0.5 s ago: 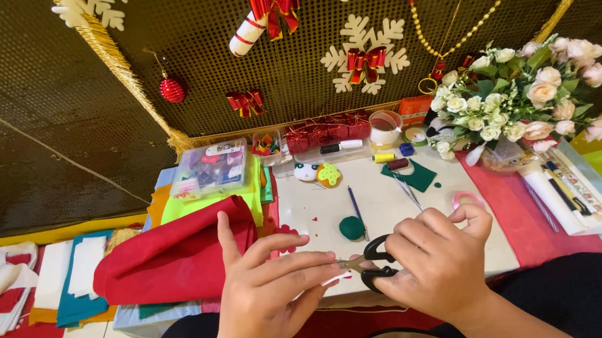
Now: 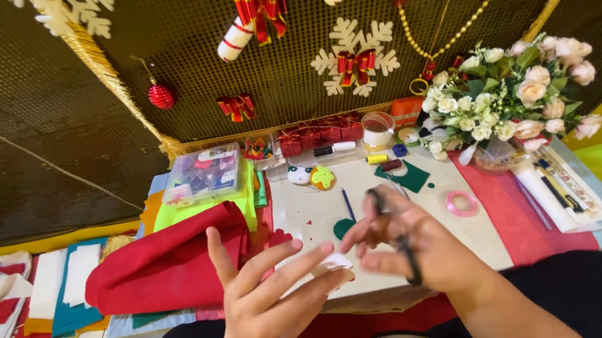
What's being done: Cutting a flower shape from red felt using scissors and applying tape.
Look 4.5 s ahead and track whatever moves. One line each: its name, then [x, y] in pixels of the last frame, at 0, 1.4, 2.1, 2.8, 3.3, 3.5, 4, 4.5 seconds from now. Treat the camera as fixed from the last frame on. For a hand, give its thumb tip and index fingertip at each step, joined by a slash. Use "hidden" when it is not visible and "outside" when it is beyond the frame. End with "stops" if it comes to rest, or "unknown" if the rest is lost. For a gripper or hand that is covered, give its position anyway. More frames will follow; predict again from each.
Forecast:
black-handled scissors: [397, 235] [369, 209] [413, 135] [402, 134] [406, 140] [424, 175] [409, 235] [391, 277]
red felt flower with white tape backing: [334, 264] [339, 243] [340, 233] [333, 228] [323, 222] [322, 223] [355, 251] [329, 268]
left hand: [338, 270]/[340, 272] [350, 236]/[337, 215] [351, 232]/[347, 227] [343, 227]/[339, 221] [322, 227]/[313, 208] [318, 222]/[316, 217] [351, 246]/[349, 241] [341, 260]/[334, 260]
right hand: [357, 264]/[368, 227] [342, 232]/[350, 201] [388, 132]/[407, 134] [385, 132]/[407, 133] [384, 137]/[396, 142] [398, 180]/[402, 167] [365, 254]/[392, 221] [365, 305]/[385, 285]

